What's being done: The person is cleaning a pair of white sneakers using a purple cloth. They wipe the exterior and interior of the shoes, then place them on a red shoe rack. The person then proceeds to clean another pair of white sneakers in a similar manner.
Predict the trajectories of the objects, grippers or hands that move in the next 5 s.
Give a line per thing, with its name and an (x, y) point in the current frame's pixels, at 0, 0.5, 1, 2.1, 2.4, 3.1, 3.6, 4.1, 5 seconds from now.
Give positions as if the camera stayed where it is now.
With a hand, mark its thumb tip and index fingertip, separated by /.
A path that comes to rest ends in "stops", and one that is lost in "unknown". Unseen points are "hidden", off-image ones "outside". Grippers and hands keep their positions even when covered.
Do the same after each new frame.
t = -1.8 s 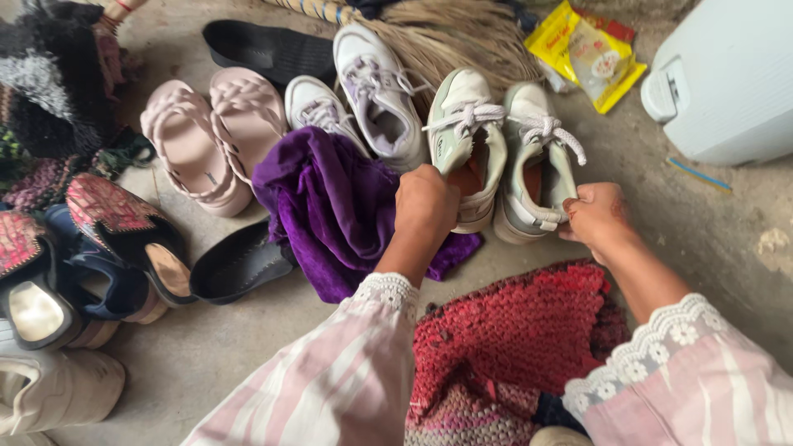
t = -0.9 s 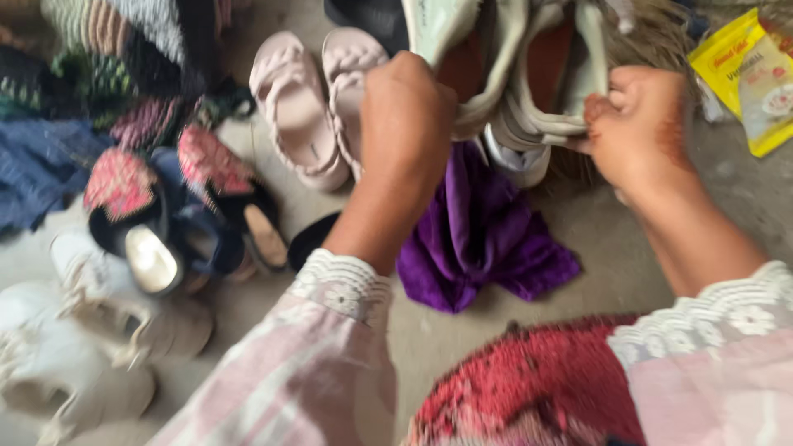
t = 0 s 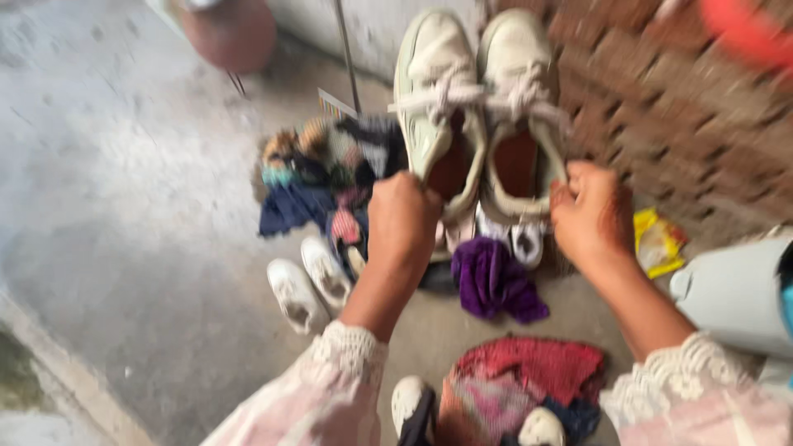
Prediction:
pale green and white sneaker: (439, 124) outside hidden hidden hidden hidden hidden outside outside
pale green and white sneaker: (523, 118) (650, 22) hidden hidden hidden hidden hidden outside outside
left hand: (426, 197)/(418, 200) (398, 209)/(391, 196) unknown
right hand: (552, 186)/(554, 189) (720, 188)/(702, 167) unknown

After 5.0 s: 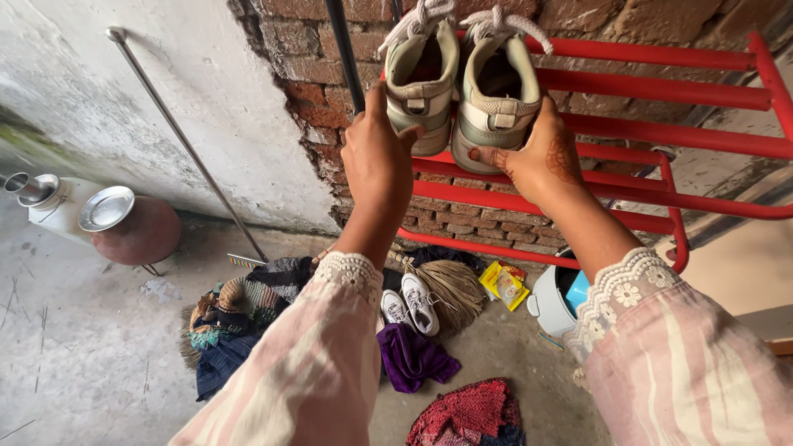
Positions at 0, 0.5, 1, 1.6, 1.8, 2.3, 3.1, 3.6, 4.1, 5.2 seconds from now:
pale green and white sneaker: (421, 77) (421, 73) (422, 72) (412, 62) (403, 80) (403, 80) hidden hidden hidden hidden
pale green and white sneaker: (498, 89) (492, 88) (491, 84) (484, 65) (473, 79) (473, 79) hidden hidden hidden hidden
purple cloth: (414, 357) (414, 357) (414, 357) (414, 357) (414, 357) (414, 357) (414, 357) (414, 357) (414, 357) (396, 326)
white sneaker with lilac trim: (419, 304) (419, 304) (419, 304) (419, 304) (419, 304) (419, 304) (419, 304) (419, 304) (393, 272) (438, 336)
left hand: (401, 132)/(381, 83) (406, 127)/(384, 80) (410, 118)/(387, 76) (415, 122)/(389, 68) (405, 126)/(395, 70) (339, 160)/(324, 109) (313, 249)/(309, 222) (349, 275)/(345, 256) (380, 296)/(373, 277) (410, 305)/(406, 288)
right hand: (474, 154)/(522, 100) (467, 155)/(513, 107) (471, 143)/(514, 91) (458, 129)/(530, 60) (423, 122)/(468, 44) (327, 166)/(346, 97) (329, 250)/(317, 217) (359, 276)/(352, 252) (387, 292)/(389, 277) (430, 326)/(430, 330)

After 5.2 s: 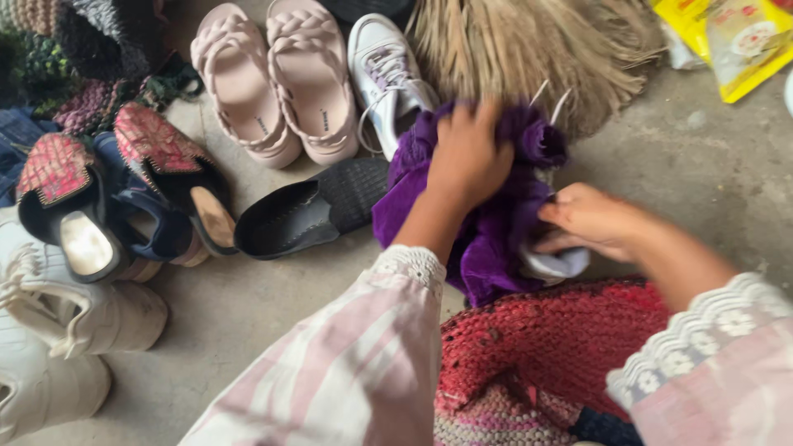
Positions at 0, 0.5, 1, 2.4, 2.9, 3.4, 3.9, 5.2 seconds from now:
purple cloth: (477, 204) (493, 190) (477, 208) (474, 199) (480, 200) (499, 216) (484, 211) (497, 205)
white sneaker with lilac trim: (545, 235) (563, 202) (515, 143) (561, 191) (578, 194) (613, 226) (610, 191) (569, 189)
left hand: (506, 142)/(499, 82) (511, 136)/(517, 93) (540, 183)/(537, 143) (480, 129)/(484, 117) (490, 135)/(489, 129) (505, 162)/(503, 131) (523, 152)/(510, 129) (535, 131)/(517, 115)
right hand: (541, 211)/(537, 222) (577, 172)/(562, 178) (557, 172)/(540, 169) (525, 182)/(521, 178) (519, 185)/(517, 177) (508, 187)/(499, 180) (538, 217)/(557, 146) (567, 194)/(602, 140)

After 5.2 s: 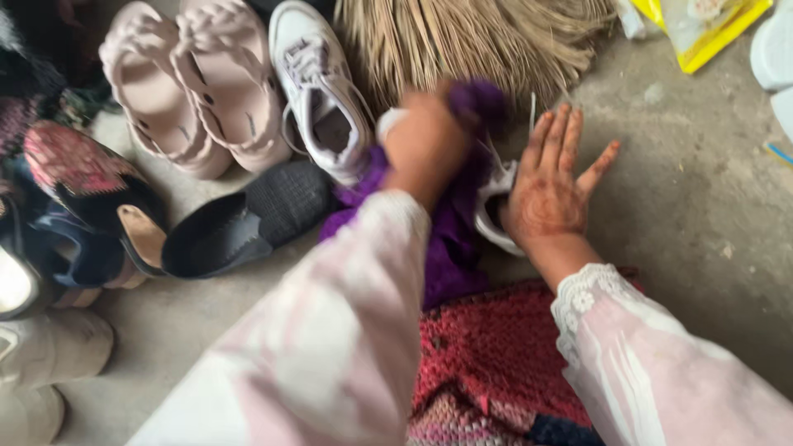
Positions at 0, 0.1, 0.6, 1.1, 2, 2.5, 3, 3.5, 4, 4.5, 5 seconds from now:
purple cloth: (440, 204) (408, 218) (407, 212) (442, 204) (433, 219) (448, 188) (448, 166) (432, 178) (418, 240) (435, 229) (437, 111)
white sneaker with lilac trim: (489, 192) (446, 168) (446, 163) (488, 188) (487, 199) (514, 139) (518, 141) (513, 142) (514, 134) (504, 136) (526, 191)
left hand: (472, 120)/(453, 104) (495, 146)/(485, 132) (464, 156)/(450, 135) (442, 120)/(434, 110) (426, 136)/(414, 125) (486, 98)/(449, 69) (483, 95)/(458, 82) (483, 119)/(471, 78) (486, 247)/(483, 210) (448, 174)/(425, 147) (582, 70)/outside
right hand: (521, 185)/(552, 123) (525, 175)/(561, 117) (519, 176)/(569, 109) (518, 178)/(564, 117) (517, 197)/(523, 153) (534, 173)/(550, 109) (538, 183)/(538, 110) (523, 177)/(532, 115) (519, 182)/(560, 112) (520, 214)/(524, 195) (550, 104)/(537, 61)

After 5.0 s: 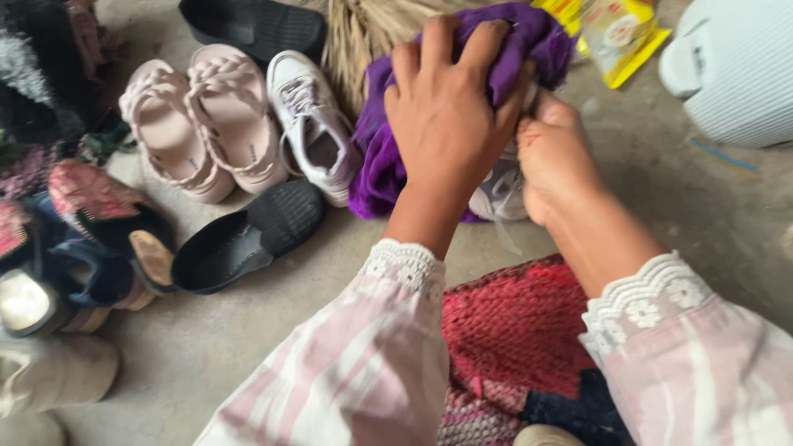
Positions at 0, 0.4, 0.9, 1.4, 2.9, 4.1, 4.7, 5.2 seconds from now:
purple cloth: (428, 105) (521, 90) (563, 61) (514, 94) (478, 106) (496, 163) (446, 171) (442, 180)
white sneaker with lilac trim: (502, 180) (551, 144) (620, 93) (625, 88) (627, 114) (560, 230) (508, 195) (497, 174)
left hand: (528, 69)/(496, 23) (538, 124)/(553, 77) (591, 68)/outside (574, 78)/(527, 47) (476, 106)/(457, 68) (606, 156)/(590, 129) (502, 153)/(481, 119) (488, 160)/(490, 136)
right hand: (513, 109)/(499, 78) (611, 55)/(603, 42) (615, 80)/(611, 69) (664, 77)/(649, 68) (766, 92)/(677, 55) (562, 208)/(605, 154) (525, 186)/(535, 155) (529, 188)/(532, 168)

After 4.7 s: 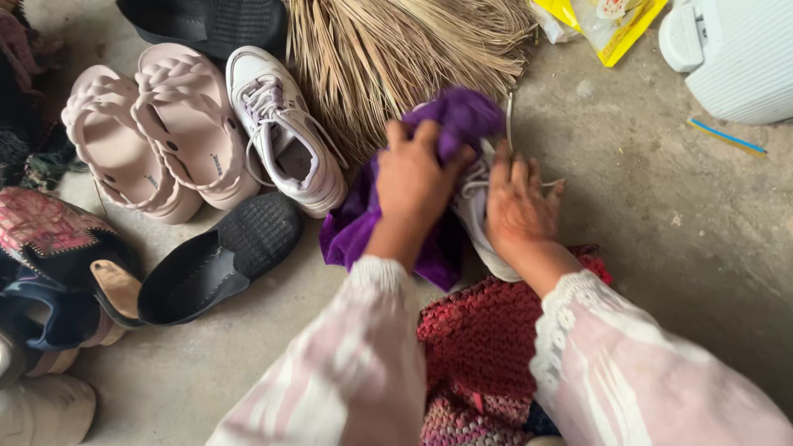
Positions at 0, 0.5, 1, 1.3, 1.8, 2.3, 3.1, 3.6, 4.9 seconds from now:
purple cloth: (409, 186) (407, 194) (408, 192) (418, 183) (403, 196) (399, 209) (403, 178) (395, 177) (402, 209)
white sneaker with lilac trim: (481, 198) (468, 177) (469, 171) (469, 184) (459, 181) (456, 187) (472, 191) (464, 184) (457, 164)
left hand: (468, 162)/(441, 126) (453, 169)/(454, 143) (460, 179)/(451, 147) (458, 139)/(439, 120) (474, 165)/(466, 138) (466, 181)/(451, 152) (446, 145)/(416, 112) (436, 149)/(404, 114) (457, 196)/(432, 162)

